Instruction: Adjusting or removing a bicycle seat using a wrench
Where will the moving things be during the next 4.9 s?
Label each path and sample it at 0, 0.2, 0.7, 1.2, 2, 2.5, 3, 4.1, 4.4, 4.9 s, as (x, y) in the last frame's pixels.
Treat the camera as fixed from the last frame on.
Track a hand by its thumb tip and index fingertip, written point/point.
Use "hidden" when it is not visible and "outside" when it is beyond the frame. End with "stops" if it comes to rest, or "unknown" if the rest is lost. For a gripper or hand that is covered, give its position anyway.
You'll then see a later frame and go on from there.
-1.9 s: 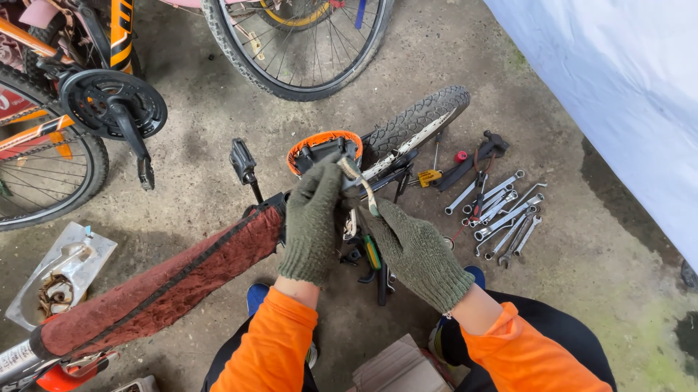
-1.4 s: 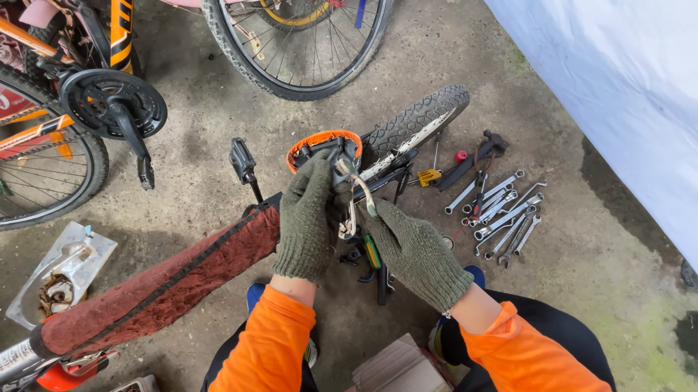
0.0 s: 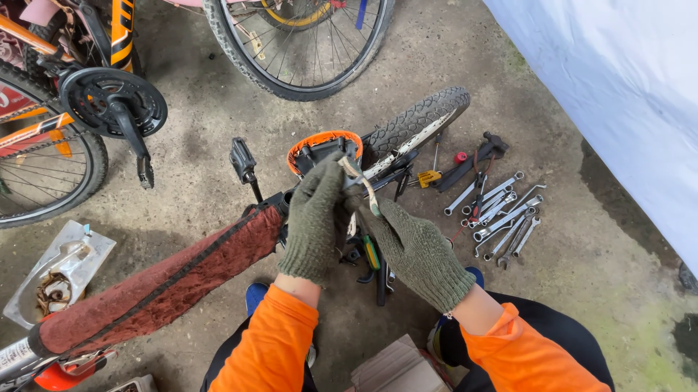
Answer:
small dark metal seat clamp: (349, 177) (334, 167) (339, 167) (364, 187) (338, 169) (346, 172) (353, 180) (362, 184) (339, 168) (353, 176)
left hand: (332, 166)/(338, 157) (313, 167)/(323, 156) (321, 160)/(330, 152) (355, 176)/(355, 174) (327, 173)/(344, 153) (330, 165)/(336, 157) (335, 169)/(339, 165) (350, 174)/(353, 171) (317, 166)/(333, 151) (335, 171)/(339, 164)

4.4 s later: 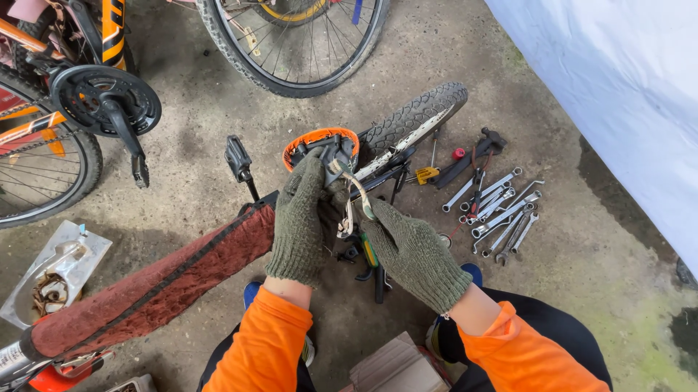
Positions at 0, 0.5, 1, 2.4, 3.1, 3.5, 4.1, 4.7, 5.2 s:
worn toothbrush with green grip: (360, 188) (364, 185) (370, 184) (362, 188) (374, 183) (366, 186) (363, 187) (372, 180) (373, 180)
small dark metal seat clamp: (333, 167) (347, 175) (358, 182) (336, 169) (364, 183) (312, 163) (333, 160) (350, 164) (351, 163)
left hand: (310, 165)/(326, 150) (329, 170)/(333, 163) (344, 172)/(349, 171) (316, 164)/(326, 155) (353, 177)/(353, 168) (290, 158)/(303, 152) (327, 170)/(325, 161) (336, 175)/(337, 161) (348, 174)/(348, 151)
right hand: (369, 227)/(369, 200) (369, 225)/(371, 199) (376, 225)/(374, 202) (371, 224)/(373, 198) (379, 219)/(388, 190) (377, 224)/(378, 200) (375, 222)/(380, 193) (375, 220)/(377, 199) (372, 223)/(376, 197)

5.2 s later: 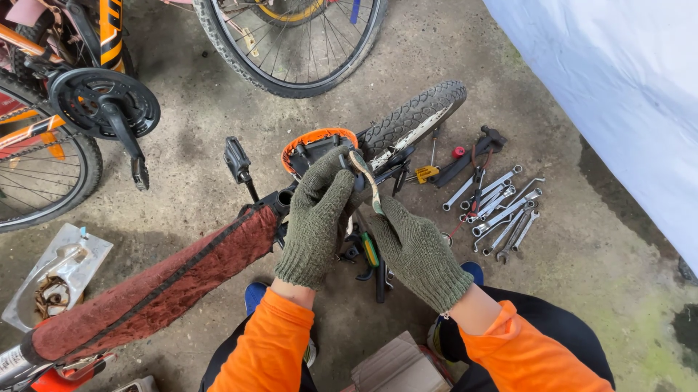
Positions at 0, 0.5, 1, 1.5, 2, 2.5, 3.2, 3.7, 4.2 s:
worn toothbrush with green grip: (371, 181) (363, 187) (357, 191) (363, 186) (374, 183) stops
small dark metal seat clamp: (349, 164) (335, 162) (320, 159) (331, 158) (350, 164) (356, 167) (343, 163) (356, 167) (354, 167)
left hand: (346, 175)/(346, 152) (337, 170)/(335, 156) (316, 165)/(319, 151) (329, 169)/(327, 160) (351, 174)/(348, 168) (358, 179)/(353, 172) (348, 172)/(341, 164) (363, 179)/(356, 170) (359, 177)/(351, 170)
right hand: (371, 224)/(375, 198) (371, 231)/(371, 202) (366, 238)/(365, 207) (365, 228)/(367, 199) (372, 228)/(378, 196) (374, 225)/(379, 196) (368, 230)/(370, 205) (373, 228)/(377, 199) (371, 234)/(371, 200)

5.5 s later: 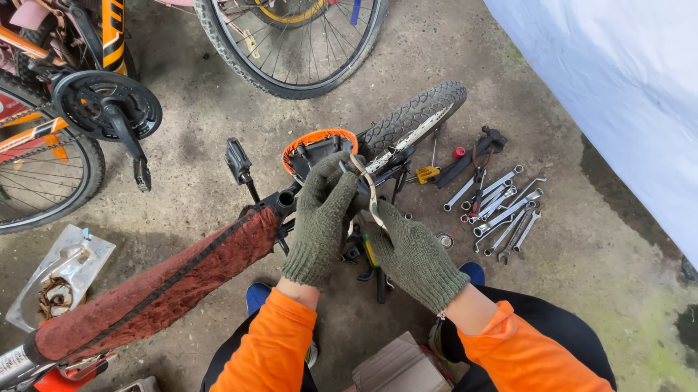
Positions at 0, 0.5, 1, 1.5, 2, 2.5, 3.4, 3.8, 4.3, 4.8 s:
worn toothbrush with green grip: (371, 186) (361, 192) (362, 191) (362, 192) (356, 191) (355, 193) (367, 188) (362, 192) stops
small dark metal seat clamp: (346, 167) (323, 160) (329, 162) (325, 160) (318, 160) (318, 160) (344, 160) (339, 160) (334, 160) (331, 159)
left hand: (346, 177)/(342, 158) (324, 168)/(320, 159) (332, 168)/(333, 159) (326, 165)/(324, 152) (320, 166)/(319, 150) (316, 166)/(319, 157) (341, 172)/(343, 159) (338, 168)/(336, 158) (334, 170)/(332, 160) (328, 170)/(329, 157)
right hand: (372, 232)/(371, 202) (369, 240)/(365, 209) (365, 238)/(363, 206) (364, 242)/(362, 209) (361, 234)/(362, 213) (357, 237)/(362, 213) (370, 229)/(372, 208) (368, 233)/(365, 205) (364, 237)/(362, 208) (362, 238)/(360, 214)

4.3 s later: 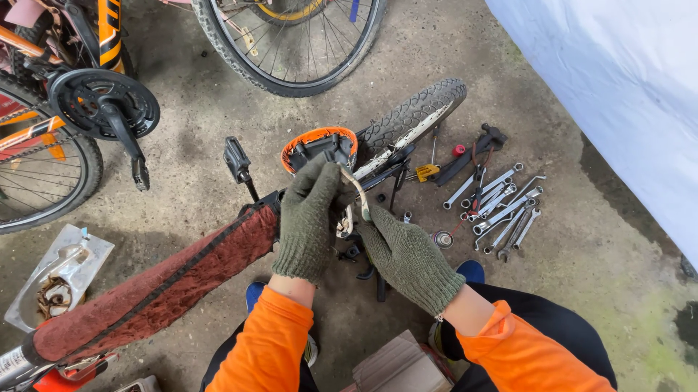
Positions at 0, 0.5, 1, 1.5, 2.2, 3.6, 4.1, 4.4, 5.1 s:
worn toothbrush with green grip: (360, 191) (358, 192) (358, 190) (355, 189) (357, 191) (374, 181) (368, 184) (371, 182) (361, 188)
small dark metal seat clamp: (332, 159) (328, 158) (330, 161) (324, 159) (330, 162) (360, 168) (347, 163) (352, 163) (337, 157)
left hand: (332, 169)/(330, 159) (325, 168)/(327, 156) (324, 172)/(325, 158) (317, 165)/(316, 154) (322, 169)/(331, 155) (357, 178)/(355, 163) (347, 172)/(344, 155) (354, 171)/(349, 153) (336, 166)/(333, 150)
right hand: (363, 236)/(360, 207) (361, 237)/(359, 212) (359, 233)/(359, 212) (361, 233)/(361, 219) (368, 241)/(362, 219) (374, 234)/(375, 195) (366, 228)/(366, 208) (371, 229)/(371, 207) (356, 232)/(359, 214)

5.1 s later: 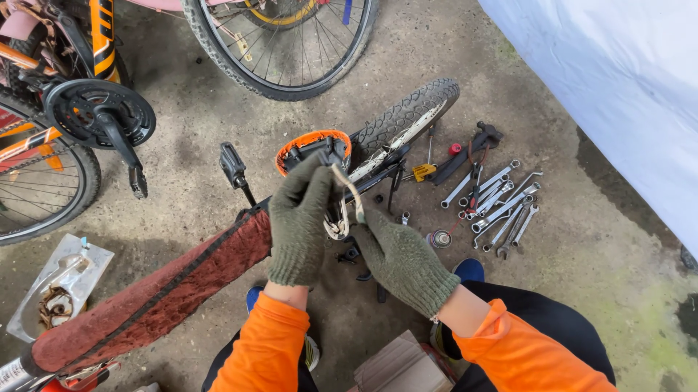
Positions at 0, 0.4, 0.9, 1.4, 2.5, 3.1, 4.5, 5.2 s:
worn toothbrush with green grip: (353, 191) (365, 181) (358, 188) (338, 202) (365, 181) (355, 189) (363, 186) (354, 191)
small dark metal seat clamp: (328, 160) (349, 170) (331, 163) (305, 166) (347, 171) (328, 163) (337, 166) (326, 165)
left hand: (327, 169)/(324, 153) (349, 181)/(345, 164) (333, 173)/(309, 145) (293, 169)/(286, 167) (335, 179)/(333, 161) (325, 171)/(326, 158) (334, 174)/(331, 161) (322, 174)/(314, 160)
right hand: (350, 235)/(353, 217) (365, 229)/(365, 205) (359, 244)/(365, 211) (353, 244)/(353, 223) (366, 226)/(365, 195) (353, 242)/(353, 209) (364, 249)/(358, 216) (355, 235)/(358, 212)

